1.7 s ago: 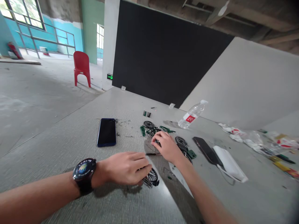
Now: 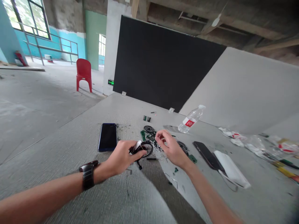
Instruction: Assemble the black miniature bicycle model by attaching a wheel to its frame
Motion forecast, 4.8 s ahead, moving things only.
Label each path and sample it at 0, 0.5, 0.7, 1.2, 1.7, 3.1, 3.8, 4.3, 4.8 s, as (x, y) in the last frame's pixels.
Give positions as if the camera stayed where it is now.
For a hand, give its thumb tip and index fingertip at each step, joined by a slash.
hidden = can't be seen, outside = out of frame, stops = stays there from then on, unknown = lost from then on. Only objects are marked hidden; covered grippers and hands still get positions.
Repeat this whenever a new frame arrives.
black miniature bicycle model: (140, 152) (140, 155) (140, 155) (140, 154) (140, 155) (140, 158) (140, 158) (143, 160) (143, 161)
left hand: (146, 151)/(138, 156) (144, 149)/(138, 158) (144, 150)/(138, 159) (144, 151)/(136, 160) (143, 150)/(136, 158) (143, 151)/(135, 159) (143, 151)/(135, 160) (146, 156)/(137, 163) (146, 155)/(137, 162)
right hand: (157, 137)/(155, 140) (152, 154)/(150, 154) (151, 156)/(150, 155) (150, 155)/(149, 155) (151, 156)/(149, 153) (149, 156)/(148, 154) (149, 156)/(148, 155) (147, 159)/(152, 159) (147, 160)/(151, 158)

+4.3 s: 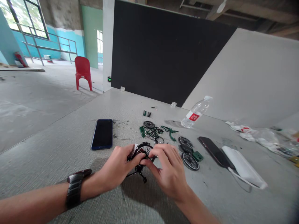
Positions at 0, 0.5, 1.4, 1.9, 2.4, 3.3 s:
black miniature bicycle model: (140, 159) (140, 160) (140, 161) (140, 159) (140, 159) (138, 152)
left hand: (143, 154)/(133, 163) (144, 153)/(134, 162) (144, 155)/(133, 163) (142, 151)/(134, 161) (141, 150)/(133, 160) (140, 145)/(131, 157)
right hand: (145, 158)/(150, 158) (144, 159)/(148, 157) (147, 160)/(147, 158) (148, 158)/(146, 156) (147, 159)/(146, 155) (147, 151)/(146, 153)

